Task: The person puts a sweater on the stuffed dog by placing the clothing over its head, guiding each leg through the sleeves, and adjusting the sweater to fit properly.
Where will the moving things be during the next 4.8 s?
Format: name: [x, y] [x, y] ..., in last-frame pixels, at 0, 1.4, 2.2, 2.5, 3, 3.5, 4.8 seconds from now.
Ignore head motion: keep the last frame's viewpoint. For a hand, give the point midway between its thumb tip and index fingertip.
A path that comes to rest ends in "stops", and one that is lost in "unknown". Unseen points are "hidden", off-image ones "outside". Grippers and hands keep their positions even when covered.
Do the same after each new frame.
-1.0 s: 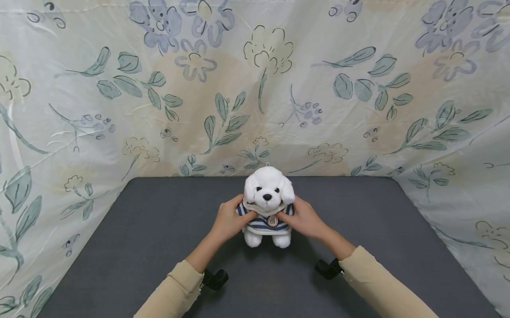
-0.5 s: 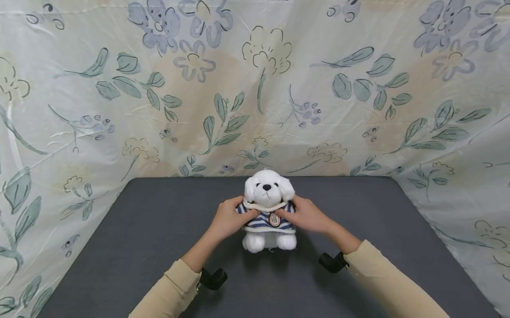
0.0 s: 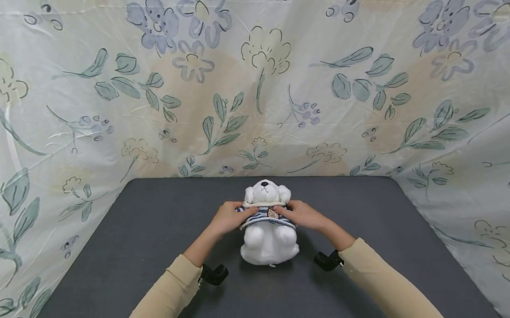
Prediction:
blue and white striped sweater: [267, 215] [262, 204] [266, 205] [269, 206] [270, 208] stops
left hand: [256, 213] [246, 211] [252, 201] [261, 211] [264, 217] [268, 215] [271, 216]
right hand: [280, 212] [281, 206] [276, 206] [275, 207] [281, 200] [283, 207] [281, 210]

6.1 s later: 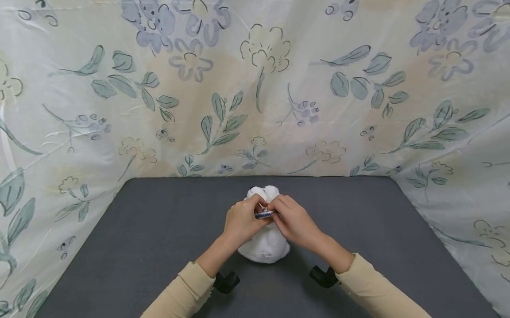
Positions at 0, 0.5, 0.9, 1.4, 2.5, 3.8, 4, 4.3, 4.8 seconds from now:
left hand: [271, 213] [272, 213] [271, 219] [273, 224] [266, 217] [266, 214] [267, 215] stops
right hand: [271, 214] [271, 213] [273, 212] [276, 225] [274, 228] [277, 221] [280, 212] [276, 210] [274, 213]

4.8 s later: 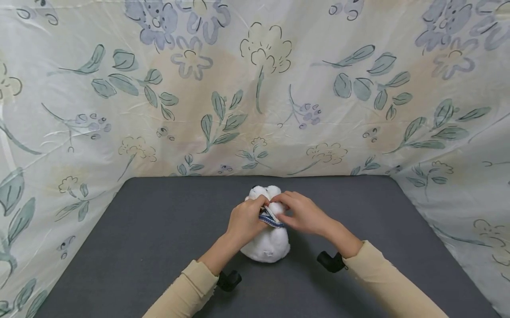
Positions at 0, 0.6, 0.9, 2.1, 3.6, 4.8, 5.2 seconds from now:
left hand: [272, 215] [275, 212] [274, 214] [277, 213] [276, 215] [264, 216] [253, 225]

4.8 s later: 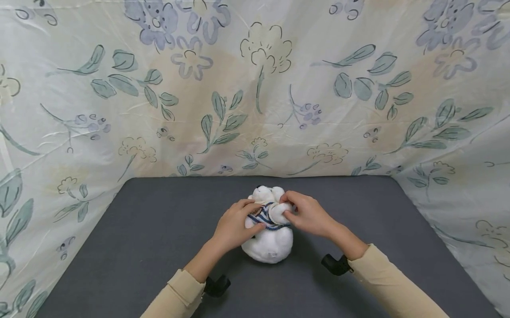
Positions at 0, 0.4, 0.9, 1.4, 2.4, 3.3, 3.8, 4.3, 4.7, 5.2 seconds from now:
blue and white striped sweater: [265, 216] [265, 216] [268, 211] [272, 215] [282, 222] [262, 209] [259, 209] [260, 210] [261, 211] [265, 211]
left hand: [264, 217] [254, 226] [253, 217] [261, 213] [273, 214] [261, 211] [253, 216] [257, 221] stops
right hand: [283, 210] [282, 209] [287, 211] [291, 219] [282, 213] [278, 219] [280, 217] [280, 220] [276, 224] [270, 218]

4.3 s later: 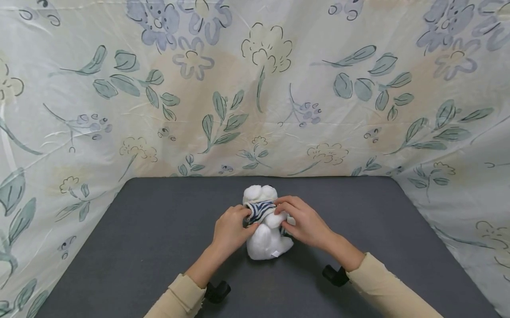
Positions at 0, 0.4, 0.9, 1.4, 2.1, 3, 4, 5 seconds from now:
blue and white striped sweater: [261, 210] [262, 211] [265, 211] [266, 213] [268, 214] stops
right hand: [281, 220] [277, 224] [270, 218] [273, 224] [267, 217] [274, 224] [272, 216] [270, 214]

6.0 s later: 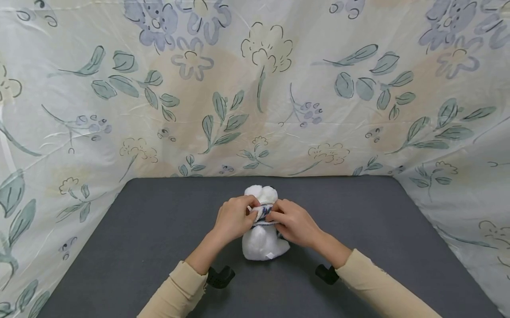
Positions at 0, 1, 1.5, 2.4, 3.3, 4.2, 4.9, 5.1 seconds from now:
left hand: [260, 211] [260, 210] [261, 212] [260, 214] [258, 214] [251, 212] [248, 211] [247, 211]
right hand: [273, 222] [275, 227] [270, 215] [263, 216] [258, 218] [276, 198] [281, 221] [279, 222]

